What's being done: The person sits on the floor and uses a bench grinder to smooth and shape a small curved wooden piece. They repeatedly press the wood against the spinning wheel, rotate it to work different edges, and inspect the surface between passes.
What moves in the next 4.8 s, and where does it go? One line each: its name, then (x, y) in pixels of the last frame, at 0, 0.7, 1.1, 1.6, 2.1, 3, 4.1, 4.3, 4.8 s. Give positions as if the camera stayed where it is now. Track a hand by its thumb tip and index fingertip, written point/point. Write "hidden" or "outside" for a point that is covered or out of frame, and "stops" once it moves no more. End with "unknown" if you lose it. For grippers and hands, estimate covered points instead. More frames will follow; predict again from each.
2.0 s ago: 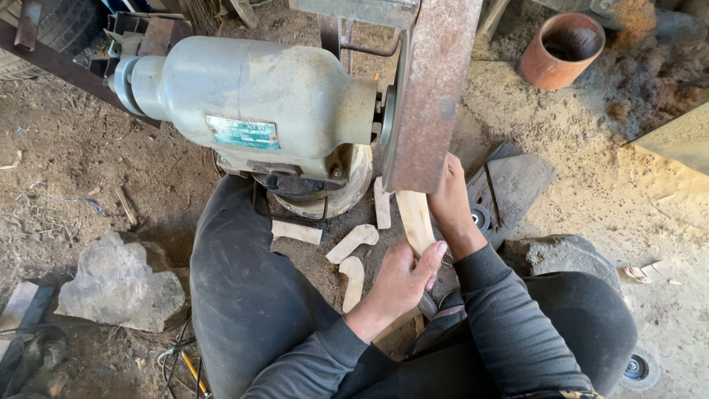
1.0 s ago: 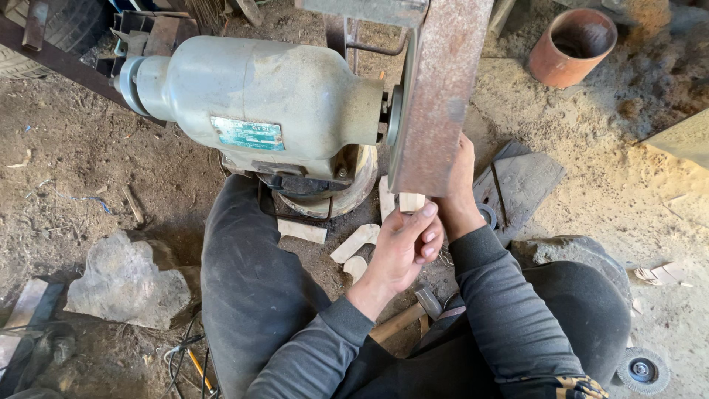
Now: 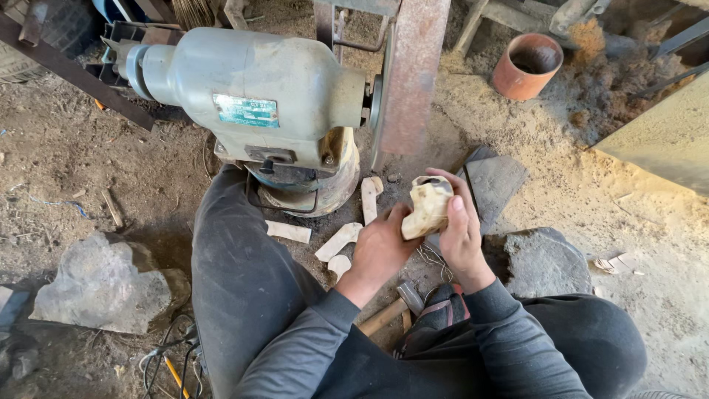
curved pale wooden handle: (428, 208) (399, 185) (401, 185) (403, 192) (404, 197) (401, 192) (408, 179) (463, 177) (489, 209)
left hand: (420, 236)/(408, 214) (394, 187)/(400, 174) (414, 198)/(419, 188) (427, 225)/(428, 218) (429, 232)/(425, 240) (427, 223)/(416, 220) (422, 199)/(420, 196) (443, 209)/(449, 218) (453, 241)/(453, 233)
right hand: (457, 194)/(432, 169) (415, 180)/(411, 174) (413, 168)/(412, 160) (417, 167)/(411, 160) (412, 162)/(404, 152) (403, 150)/(408, 149) (449, 122)/(430, 120) (490, 144)/(461, 121) (524, 199)/(507, 156)

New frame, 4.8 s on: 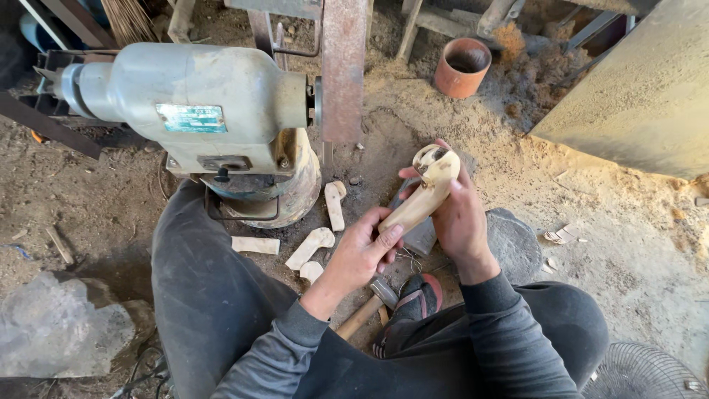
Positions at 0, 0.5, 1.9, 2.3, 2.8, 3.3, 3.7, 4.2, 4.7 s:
curved pale wooden handle: (427, 194) (432, 206) (425, 206) (397, 250) (384, 221) (379, 182) (359, 177) (356, 182) (353, 185)
left hand: (399, 228)/(402, 223) (388, 232)/(387, 247) (412, 254)/(396, 208) (366, 227)/(358, 191) (384, 236)/(366, 205) (372, 185)/(363, 185) (353, 177)/(353, 174) (358, 182)/(359, 177) (364, 188)/(363, 185)
right hand: (452, 179)/(435, 144) (424, 218)/(414, 191) (456, 187)/(444, 151) (458, 255)/(444, 246) (391, 222)/(393, 191) (384, 199)/(394, 167) (366, 179)/(369, 160) (361, 174)/(360, 172) (359, 167)/(356, 165)

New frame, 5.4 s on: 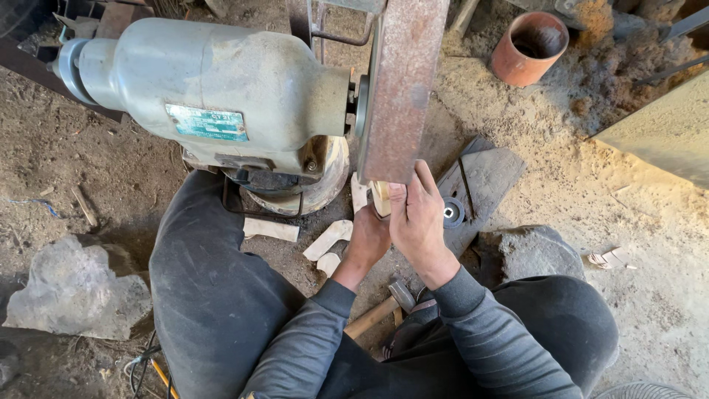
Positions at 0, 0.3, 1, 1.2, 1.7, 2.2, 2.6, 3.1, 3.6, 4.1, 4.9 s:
curved pale wooden handle: (381, 197) (380, 200) (383, 211) (384, 212) (381, 213) (379, 216) (377, 214) (385, 214) (388, 204) (388, 210) (376, 213)
left hand: (401, 207)/(400, 201) (402, 227)/(401, 224) (404, 248)/(398, 253) (402, 253)/(392, 261) (396, 255)/(383, 265) (389, 252)/(379, 264) (385, 248)/(373, 263) (403, 242)/(399, 254) (404, 223)/(401, 221) (407, 238)/(402, 243) (381, 248)/(371, 265)
right hand: (394, 181)/(394, 171) (390, 179)/(388, 166) (391, 173)/(386, 174) (389, 173)/(390, 166) (393, 175)/(392, 172) (395, 174)/(394, 168) (394, 169)/(393, 154) (392, 178)/(396, 156) (396, 189)/(405, 182) (395, 178)/(399, 148) (395, 171)/(392, 155)

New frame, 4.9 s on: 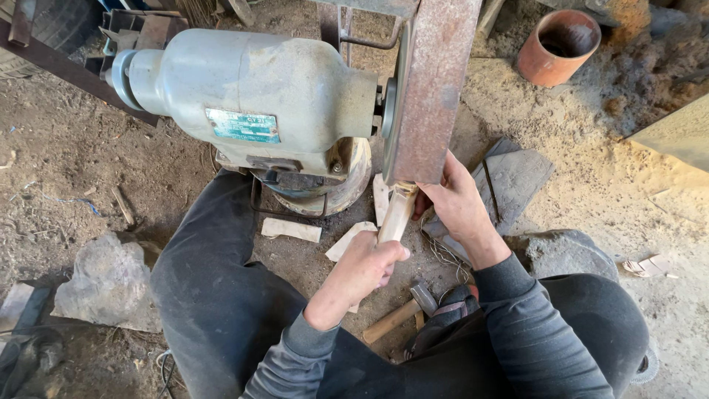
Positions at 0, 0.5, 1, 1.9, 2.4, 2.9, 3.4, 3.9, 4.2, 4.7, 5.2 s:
curved pale wooden handle: (397, 215) (394, 215) (394, 213) (454, 238) (465, 238) (470, 243) (473, 241) (443, 241) (434, 232) (447, 220) (478, 237)
left hand: (402, 251)/(391, 268) (398, 248)/(385, 255) (397, 255)/(379, 276) (458, 294)/(422, 256) (457, 284)/(436, 248) (465, 294)/(468, 277) (453, 282)/(456, 275) (409, 243)/(425, 259) (413, 238)/(408, 224) (425, 250)/(431, 242) (451, 259)/(476, 271)
right hand: (417, 174)/(413, 157) (416, 176)/(414, 157) (427, 174)/(420, 154) (523, 231)/(493, 184) (536, 239)/(512, 189) (536, 224)/(505, 189) (516, 217)/(504, 195) (491, 219)/(477, 199) (474, 218)/(477, 207) (492, 215)/(466, 187) (516, 215)/(498, 191)

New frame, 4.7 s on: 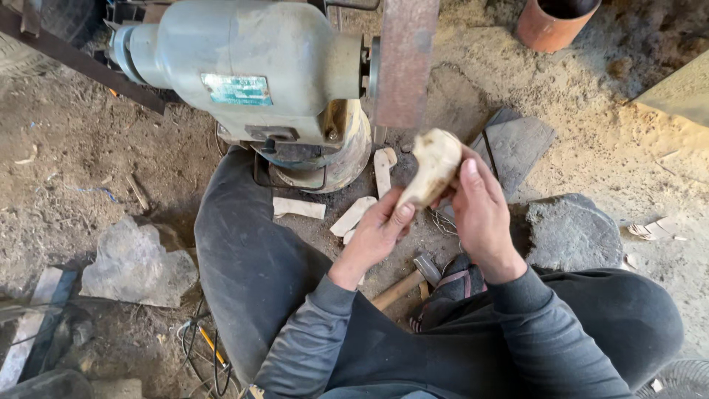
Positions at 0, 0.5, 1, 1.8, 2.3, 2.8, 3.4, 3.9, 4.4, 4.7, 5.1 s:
curved pale wooden handle: (430, 174) (458, 185) (464, 190) (448, 188) (395, 180) (400, 158) (398, 156) (395, 156) (391, 159) stops
left hand: (410, 204)/(420, 201) (432, 207)/(462, 222) (436, 216)/(471, 232) (444, 228)/(426, 196) (354, 174)/(363, 169) (358, 160)/(370, 146) (355, 158)/(374, 152) (354, 158)/(373, 152) (350, 158)/(369, 154) stops
right hand: (470, 161)/(445, 138) (492, 159)/(475, 138) (500, 154)/(471, 126) (501, 147)/(455, 130) (438, 153)/(422, 147) (440, 130)/(430, 119) (439, 130)/(434, 135) (425, 123)/(421, 125) (423, 123)/(420, 129) (421, 132)/(419, 130) (419, 137)/(420, 156)

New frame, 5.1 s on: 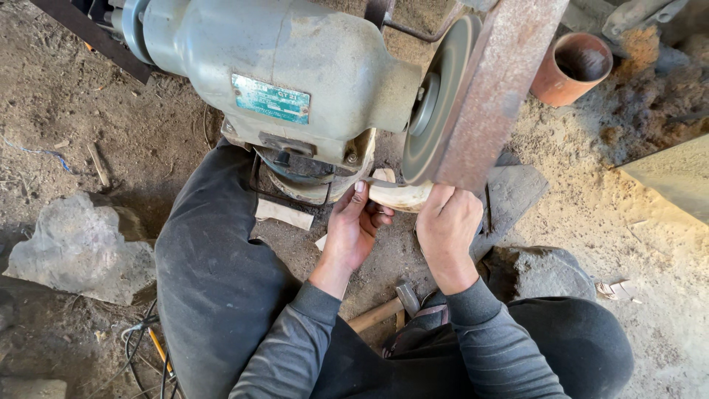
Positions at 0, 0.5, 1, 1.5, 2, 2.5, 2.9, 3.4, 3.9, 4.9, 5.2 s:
curved pale wooden handle: (403, 196) (394, 223) (408, 234) (417, 202) (411, 195) (396, 203) (397, 241) (422, 264) (471, 252) (428, 185) (417, 189)
left hand: (358, 184)/(378, 182) (346, 199)/(364, 189) (364, 225)/(370, 200) (369, 191)/(388, 192) (362, 179)/(382, 177) (348, 181)/(366, 178) (357, 241)/(359, 206) (389, 292)/(402, 264) (439, 294)/(426, 243) (404, 211)/(389, 186) (404, 204)/(388, 180)
right hand: (444, 179)/(440, 197) (443, 213)/(436, 192) (479, 226)/(452, 204) (462, 184)/(455, 168) (450, 185)/(445, 182) (443, 199)/(436, 187) (464, 242)/(440, 211) (476, 269)/(445, 227) (468, 270)/(482, 223) (450, 175)/(488, 131) (447, 172)/(480, 125)

